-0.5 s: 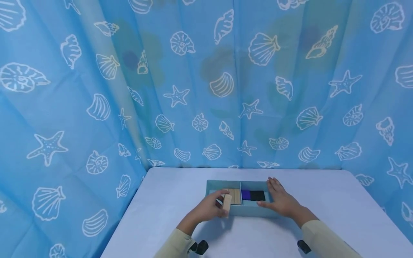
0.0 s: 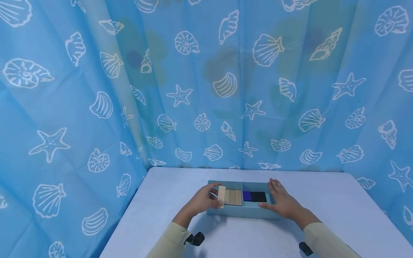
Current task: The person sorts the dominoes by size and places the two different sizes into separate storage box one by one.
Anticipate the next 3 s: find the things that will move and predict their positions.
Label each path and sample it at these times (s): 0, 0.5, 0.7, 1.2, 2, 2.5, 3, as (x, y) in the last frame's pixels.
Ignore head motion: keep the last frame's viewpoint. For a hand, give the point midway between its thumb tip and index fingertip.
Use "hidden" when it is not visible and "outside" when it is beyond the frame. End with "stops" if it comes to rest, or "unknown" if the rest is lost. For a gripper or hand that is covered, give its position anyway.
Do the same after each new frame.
left hand: (225, 190) (222, 187) (221, 186) (220, 184) (221, 183) (224, 185) unknown

